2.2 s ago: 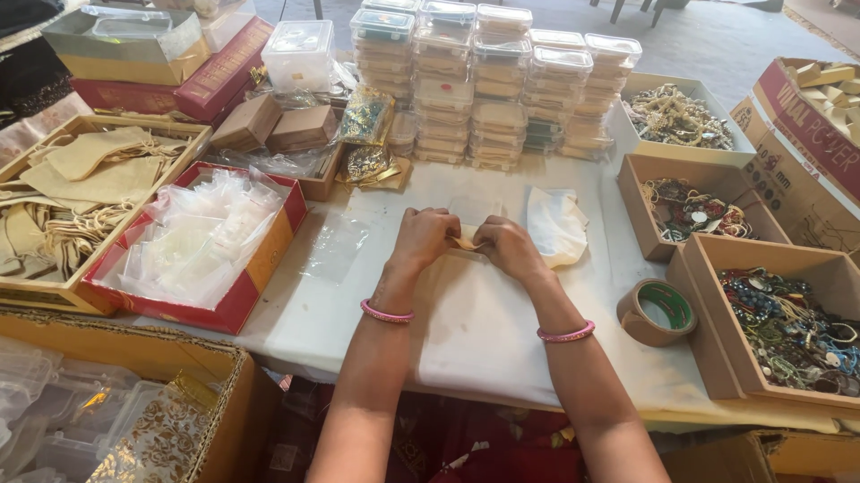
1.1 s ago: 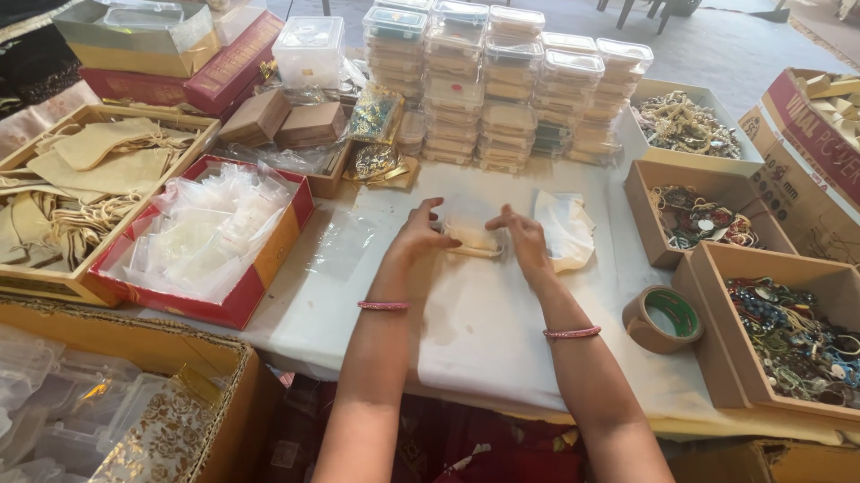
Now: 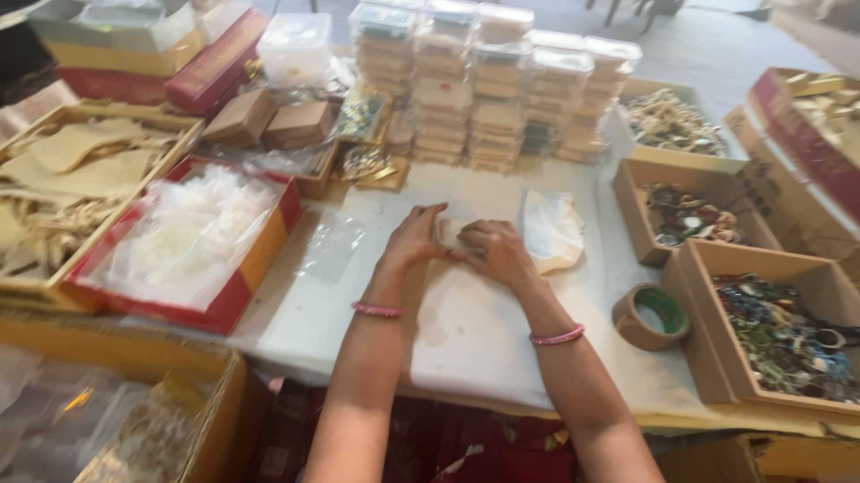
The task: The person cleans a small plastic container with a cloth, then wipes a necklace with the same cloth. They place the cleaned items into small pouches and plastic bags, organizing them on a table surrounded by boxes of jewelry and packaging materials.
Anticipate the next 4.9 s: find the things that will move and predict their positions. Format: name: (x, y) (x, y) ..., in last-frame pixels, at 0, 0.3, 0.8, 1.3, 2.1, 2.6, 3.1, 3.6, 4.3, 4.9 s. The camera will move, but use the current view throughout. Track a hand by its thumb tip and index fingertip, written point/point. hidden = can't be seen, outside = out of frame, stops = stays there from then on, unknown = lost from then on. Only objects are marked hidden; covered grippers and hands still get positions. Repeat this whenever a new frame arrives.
small clear plastic container with beige pouch: (456, 239) (488, 216) (537, 173) (535, 156) stops
white cloth: (552, 229) (552, 229) (552, 229) (552, 229) (552, 229) (552, 229) (552, 229) (576, 185) (576, 181) (561, 200)
white bead necklace: hidden hidden hidden hidden hidden (687, 206) (606, 152) (492, 238) (483, 225) (452, 222)
green bead necklace: hidden hidden hidden hidden hidden hidden (593, 173) (493, 228) (492, 216) (561, 203)
left hand: (454, 261)/(442, 202) (483, 256)/(465, 206) (505, 281)/(495, 240) (507, 281)/(497, 239) (496, 286)/(489, 244) (499, 284)/(490, 243) (492, 241)/(481, 228) (471, 242)/(461, 232) (484, 246)/(472, 233) (446, 196)/(447, 196)
right hand: (459, 256)/(461, 240) (503, 229)/(498, 217) (547, 187)/(543, 183) (551, 181)/(544, 163) (659, 223)/(678, 219) (693, 197)/(695, 190) (635, 123)/(637, 117) (539, 208)/(566, 182) (533, 214)/(534, 195) (602, 183)/(606, 175)

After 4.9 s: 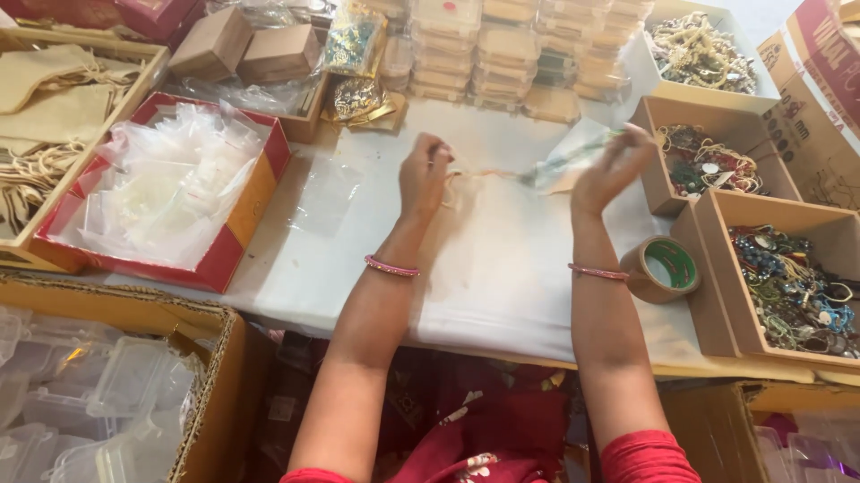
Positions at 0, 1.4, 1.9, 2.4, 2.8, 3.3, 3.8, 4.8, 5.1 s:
white cloth: (571, 156) (584, 146) (454, 136) (512, 151) (458, 151) (542, 146) (497, 147) (524, 149) (449, 153)
white bead necklace: (451, 180) (446, 165) (435, 202) (465, 180) (507, 169) (491, 175) (464, 181) (476, 177) (492, 173)
green bead necklace: (571, 158) (626, 218) stops
thin orange bead strand: (503, 174) (636, 192) stops
left hand: (446, 150)/(446, 150) (435, 139)/(443, 145) (406, 125)/(410, 137) (423, 166)/(420, 153) (453, 184)/(450, 173) (454, 181)/(442, 178) (441, 180)/(432, 176) (434, 178)/(420, 172) (435, 181)/(427, 176)
right hand: (618, 137)/(624, 129) (531, 176)/(552, 151) (479, 182)/(469, 176) (514, 183)/(506, 181) (470, 187)/(464, 167) (534, 172)/(535, 170) (481, 187)/(484, 163) (521, 183)/(518, 174) (459, 201)/(451, 181)

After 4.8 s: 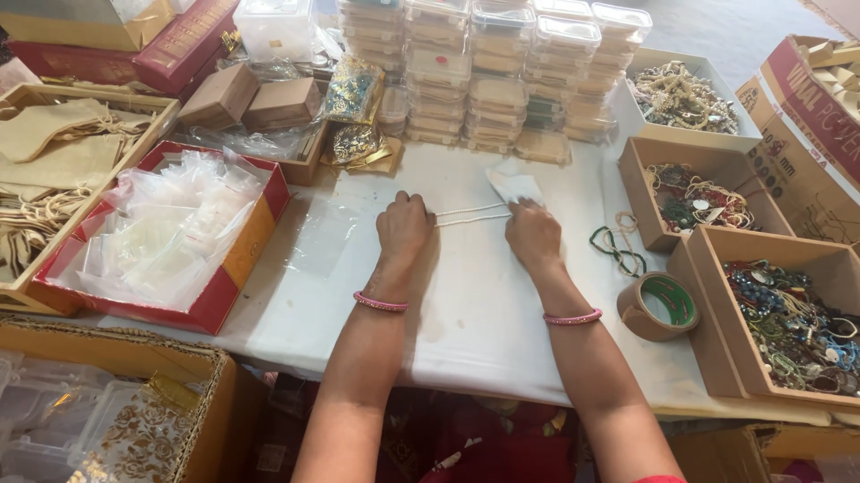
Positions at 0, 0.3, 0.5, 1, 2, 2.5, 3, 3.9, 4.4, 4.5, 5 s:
white cloth: (516, 188) (445, 193) (499, 186) (449, 189) (491, 200) (464, 201) (477, 189) (462, 197) (480, 182) (454, 196) (512, 189)
white bead necklace: (472, 215) (486, 211) (465, 215) (487, 210) (471, 222) (463, 228) (482, 227) (459, 221) (467, 220) (499, 213) (476, 220)
left hand: (431, 216)/(418, 210) (433, 219)/(425, 214) (429, 216)/(420, 212) (442, 219)/(441, 217) (429, 217)/(427, 213) (443, 221)/(442, 218) (467, 234)/(463, 227) (443, 217)/(437, 210) (443, 221)/(432, 213) (439, 219)/(429, 213) (444, 214)/(438, 213)
right hand: (515, 220)/(511, 211) (455, 238)/(448, 219) (494, 220)/(492, 205) (459, 233)/(450, 209) (510, 219)/(508, 221) (488, 231)/(468, 215) (508, 218)/(493, 194) (475, 234)/(469, 219) (490, 217)/(484, 197) (460, 237)/(456, 208) (509, 208)/(511, 202)

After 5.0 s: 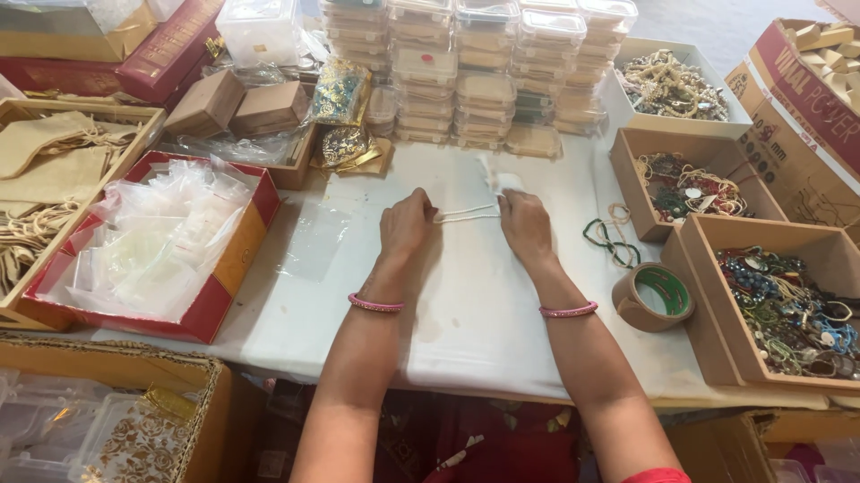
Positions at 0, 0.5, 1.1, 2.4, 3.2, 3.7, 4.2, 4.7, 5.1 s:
white cloth: (503, 181) (460, 215) (459, 248) (476, 235) (471, 219) (478, 223) (478, 226) (477, 221) (480, 229)
white bead necklace: (468, 213) (448, 207) (448, 225) (448, 235) (454, 215) (440, 202) (455, 203) (436, 201) (457, 210)
left hand: (435, 209)/(429, 208) (428, 189)/(430, 182) (452, 208)/(453, 199) (454, 203)/(451, 196) (452, 214)/(451, 201) (408, 180)/(404, 175) (457, 225)/(458, 208) (409, 187)/(404, 180) (454, 229)/(454, 212)
right hand: (500, 201)/(502, 195) (478, 213)/(472, 202) (455, 218)/(449, 203) (466, 209)/(460, 199) (472, 210)/(473, 188) (474, 213)/(473, 191) (470, 215)/(469, 192) stops

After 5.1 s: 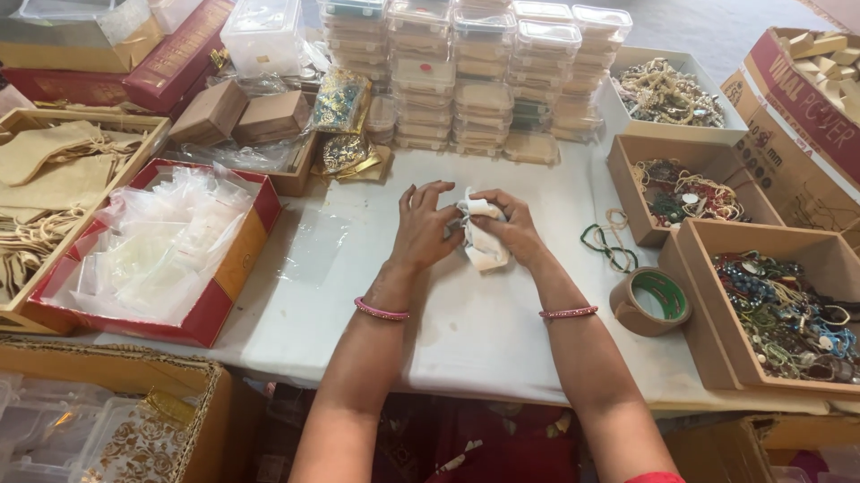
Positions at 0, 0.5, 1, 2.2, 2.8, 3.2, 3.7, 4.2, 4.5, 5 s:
white cloth: (484, 233) (481, 228) (480, 232) (482, 231) (504, 227) (501, 174) (490, 197) (440, 207) (481, 192) (467, 190)
white bead necklace: (461, 215) (460, 212) (457, 222) (455, 203) (452, 208) (462, 224) (460, 222) (490, 209) (455, 220) (453, 222)
left hand: (458, 234)/(458, 217) (466, 229)/(459, 218) (460, 223)/(461, 216) (445, 206)/(446, 205) (412, 193)/(416, 206) (430, 222)/(419, 221) stops
right hand: (473, 220)/(471, 199) (478, 215)/(475, 199) (473, 219)/(470, 202) (475, 218)/(473, 198) (498, 200)/(505, 185) (501, 204)/(500, 175) (503, 224)/(490, 213) (446, 234)/(445, 211) (476, 220)/(483, 202) (468, 218)/(471, 196)

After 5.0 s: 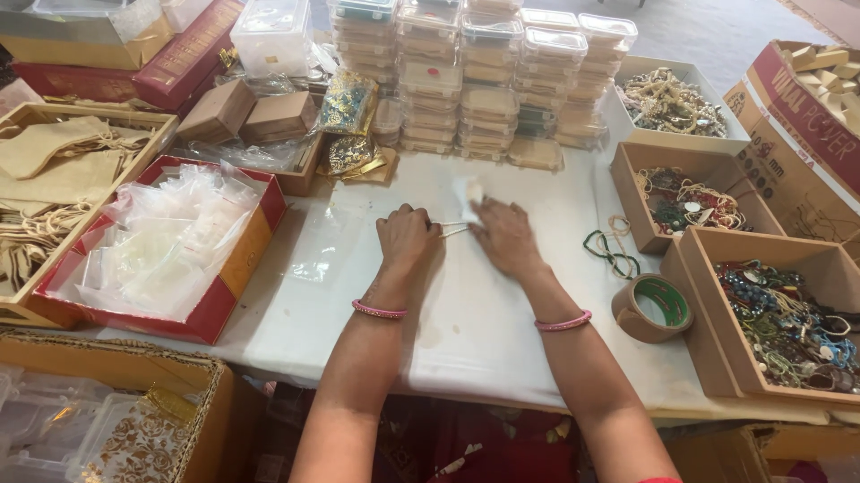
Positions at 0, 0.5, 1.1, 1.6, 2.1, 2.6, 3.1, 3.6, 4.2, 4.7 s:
white cloth: (470, 196) (496, 197) (462, 203) (519, 193) (531, 215) (429, 216) (502, 194) (477, 197) (464, 218) (462, 207)
white bead necklace: (456, 227) (463, 225) (452, 228) (473, 223) (477, 222) (487, 222) (464, 218) (454, 218) (456, 231) (457, 240)
left hand: (436, 227)/(427, 225) (435, 227)/(426, 225) (438, 227)/(426, 225) (436, 227)/(427, 226) (435, 226)/(425, 225) (441, 223)/(425, 216) (424, 220)/(413, 214) (425, 214)/(417, 211) (449, 207)/(445, 204) (453, 210)/(451, 202)
right hand: (471, 224)/(474, 202) (487, 224)/(496, 206) (468, 231)/(469, 209) (515, 200)/(528, 188) (529, 210)/(571, 202) (448, 247)/(439, 212) (517, 220)/(517, 213) (485, 222)/(476, 211) (463, 219)/(458, 201) (467, 213)/(463, 196)

